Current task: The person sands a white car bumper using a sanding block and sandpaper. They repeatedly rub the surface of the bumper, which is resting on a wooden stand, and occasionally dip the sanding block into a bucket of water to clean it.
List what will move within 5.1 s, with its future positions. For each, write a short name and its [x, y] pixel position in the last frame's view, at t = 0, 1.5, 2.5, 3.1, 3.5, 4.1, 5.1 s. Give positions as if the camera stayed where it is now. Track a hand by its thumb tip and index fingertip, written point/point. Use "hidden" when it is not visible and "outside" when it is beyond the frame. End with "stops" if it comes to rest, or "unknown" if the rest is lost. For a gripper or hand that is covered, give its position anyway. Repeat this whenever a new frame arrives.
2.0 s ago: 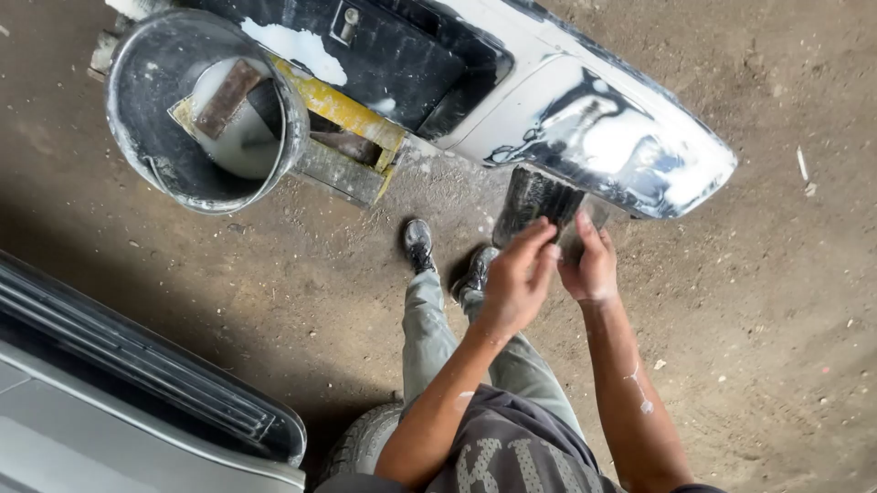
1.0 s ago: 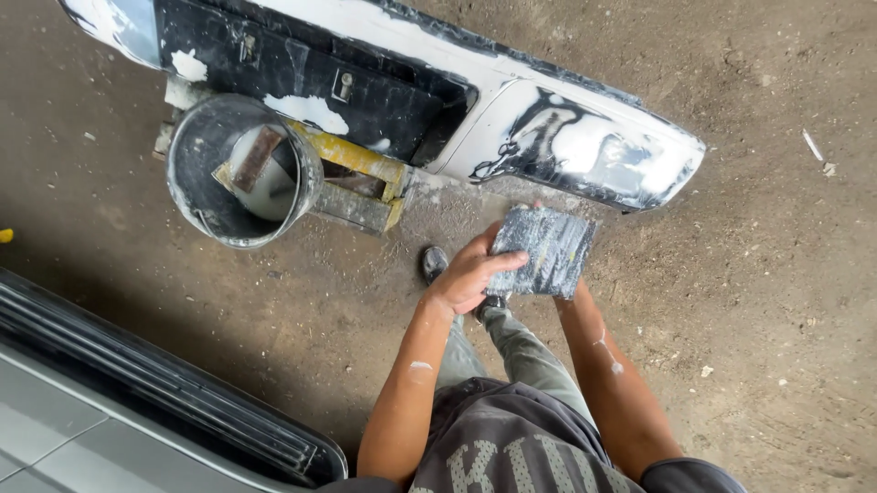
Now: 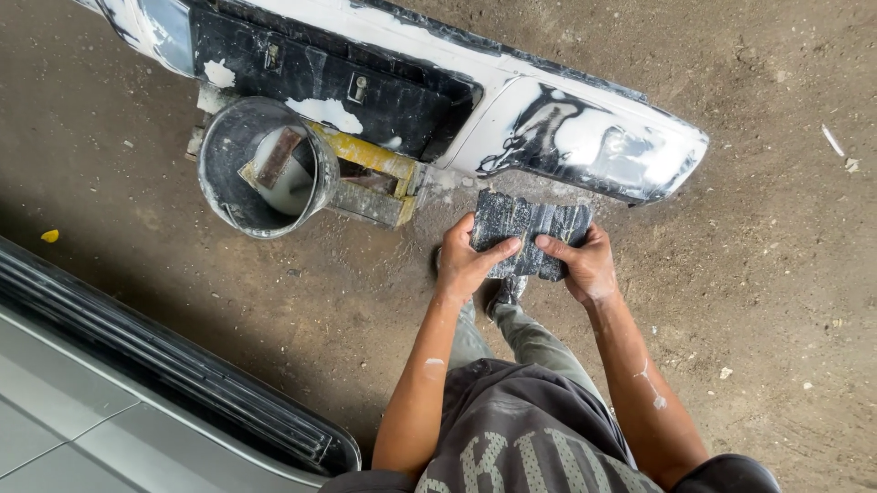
sanding block wrapped in dark sandpaper: [532, 234] [532, 251] [550, 246] [539, 245] [535, 254] [531, 265] [504, 236]
left hand: [516, 241]/[506, 225] [515, 255]/[509, 239] [514, 238]/[507, 225] [513, 241]/[511, 231] [509, 253]/[503, 239] [508, 264]/[500, 253] [476, 240]/[471, 237]
right hand: [543, 241]/[551, 223] [546, 251]/[558, 244] [535, 248]/[553, 251] [530, 243]/[533, 225] [532, 252]/[531, 241] [525, 261]/[521, 252] [506, 261]/[503, 239]

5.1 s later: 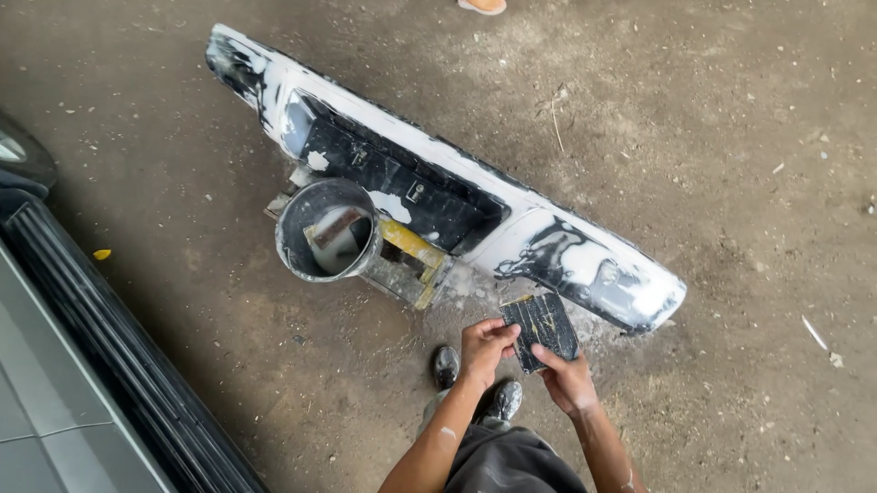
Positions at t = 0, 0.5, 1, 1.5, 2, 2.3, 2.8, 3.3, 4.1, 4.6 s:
sanding block wrapped in dark sandpaper: [540, 329] [546, 331] [513, 296] [470, 270] [472, 287] [498, 293] [594, 319] [697, 366] [682, 379] [713, 347]
left hand: [515, 327]/[510, 324] [519, 329]/[517, 337] [487, 291]/[489, 294] [372, 257]/[379, 266] [365, 259]/[362, 268] [380, 216]/[379, 223] [569, 214]/[571, 225] [659, 324]/[691, 302] [596, 260]/[574, 233] [667, 344]/[663, 318]
right hand: [539, 349]/[539, 331] [543, 346]/[546, 331] [505, 311]/[508, 300] [459, 276]/[469, 271] [459, 288]/[467, 291] [483, 295]/[489, 297] [580, 320]/[585, 318] [682, 366]/[700, 363] [664, 380]/[686, 378] [703, 358]/[704, 352]

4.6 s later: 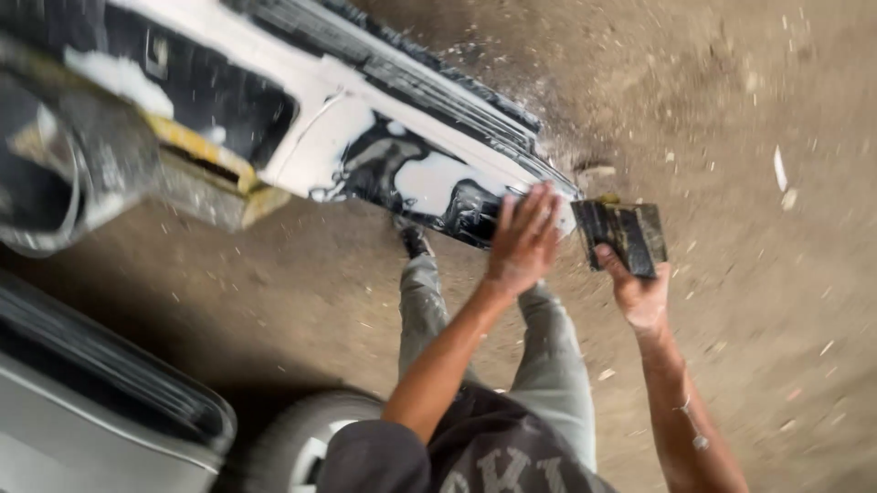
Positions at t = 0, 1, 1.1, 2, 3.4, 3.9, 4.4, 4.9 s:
sanding block wrapped in dark sandpaper: [621, 236] [504, 140] [438, 93] [448, 86] [496, 124] [558, 174] [521, 166] [511, 138]
left hand: [562, 228]/[558, 194] [396, 120]/[361, 98] [400, 121]/[367, 102] [435, 132]/[396, 127] [438, 154]/[399, 145] [440, 149]/[401, 141] [444, 149]/[405, 141] [448, 154]/[415, 139]
right hand: [603, 252]/[607, 241] [523, 148]/[513, 125] [470, 118]/[455, 91] [476, 112]/[484, 98] [502, 137]/[504, 113] [546, 166]/[541, 150] [532, 163]/[522, 148] [527, 143]/[524, 132]

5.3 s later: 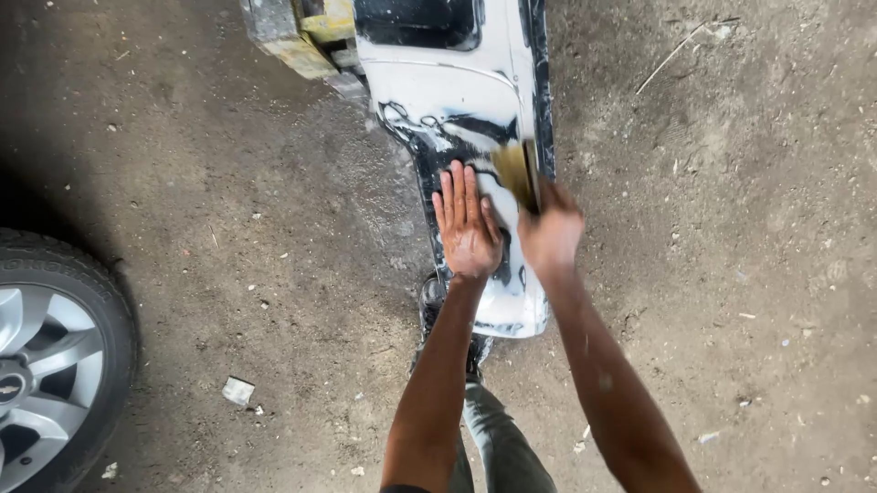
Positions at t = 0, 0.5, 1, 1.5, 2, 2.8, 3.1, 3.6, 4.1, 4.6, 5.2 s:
sanding block wrapped in dark sandpaper: [518, 174] [519, 145] [514, 236] [535, 209] [521, 175] [515, 248] [591, 106] [572, 233] [568, 196] [570, 136] [552, 198]
left hand: [483, 200]/[468, 165] [484, 193]/[457, 163] [483, 191]/[457, 159] [488, 187]/[460, 156] [488, 195]/[460, 164] [484, 198]/[458, 168] [484, 197]/[457, 168] [485, 199]/[458, 168] [485, 200]/[458, 169] [486, 205]/[459, 174] [464, 190]/[436, 160]
right hand: [532, 198]/[539, 176] [528, 185]/[545, 142] [527, 242]/[537, 220] [548, 215]/[551, 198] [536, 197]/[545, 170] [517, 247]/[533, 229] [560, 123]/[568, 106] [550, 228]/[557, 220] [547, 203]/[555, 200] [546, 164]/[551, 165] [530, 215]/[536, 209]

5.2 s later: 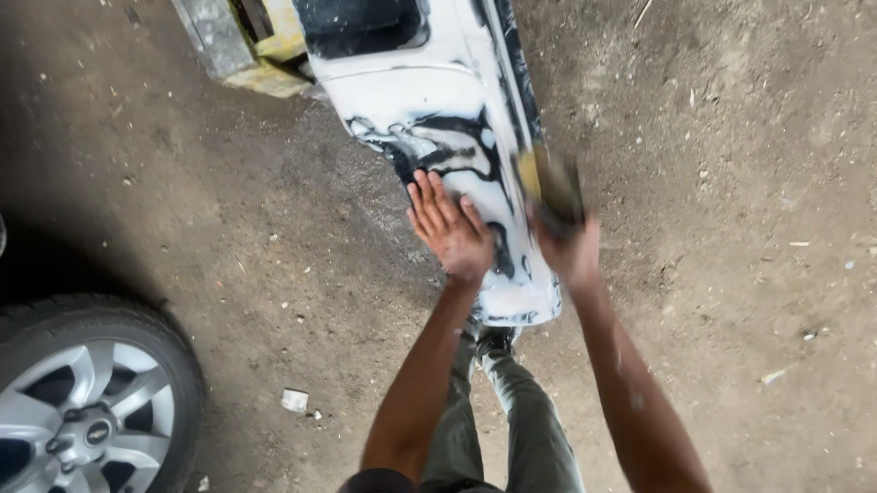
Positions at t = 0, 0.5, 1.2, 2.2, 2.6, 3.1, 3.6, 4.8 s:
sanding block wrapped in dark sandpaper: [551, 188] [618, 303] [605, 310] [414, 210] [454, 271] [494, 380] [529, 354] [520, 178]
left hand: [460, 192]/[428, 167] [503, 98]/[466, 42] [496, 259]/[481, 222] outside outside [523, 121]/[531, 44] [499, 146]/[524, 104] [472, 44]/[485, 2]
right hand: [529, 209]/[537, 200] [594, 313]/[604, 298] [580, 316]/[598, 298] [389, 205]/[403, 205] [427, 260]/[441, 257] [475, 366]/[490, 366] [509, 342]/[526, 341] [521, 216]/[541, 171]

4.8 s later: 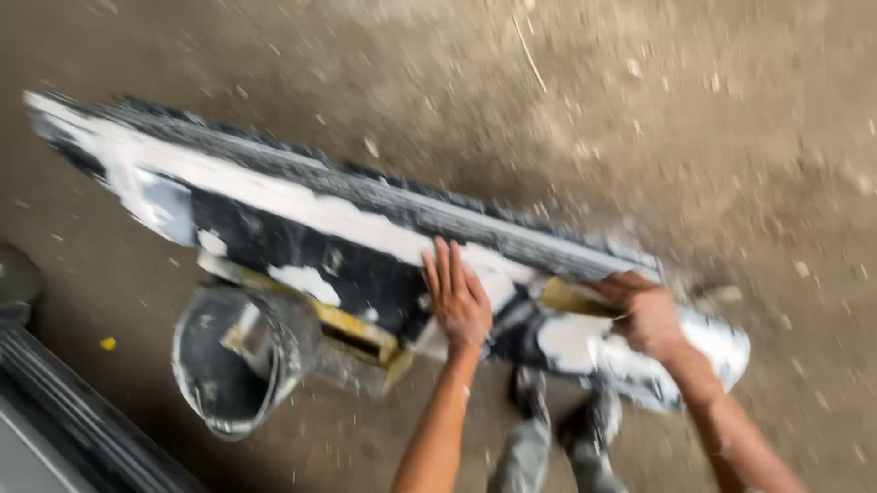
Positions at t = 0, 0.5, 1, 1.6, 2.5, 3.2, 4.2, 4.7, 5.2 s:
sanding block wrapped in dark sandpaper: [581, 297] [637, 301] [619, 294] [605, 293] [523, 267] [587, 320] [517, 248] [504, 242] [496, 248]
left hand: [466, 269]/[451, 242] [453, 259]/[437, 236] [455, 257]/[428, 237] [474, 299]/[441, 291] [467, 296]/[438, 283] [471, 292]/[442, 281] [474, 288]/[446, 276] [481, 278]/[450, 269] [480, 281]/[453, 268]
right hand: [611, 322]/[589, 280] [658, 312]/[642, 281] [635, 316]/[634, 285] [598, 314]/[598, 301] [530, 283]/[535, 272] [580, 330]/[577, 320] [524, 274]/[537, 267] [529, 269]/[541, 261] [520, 268]/[529, 259]

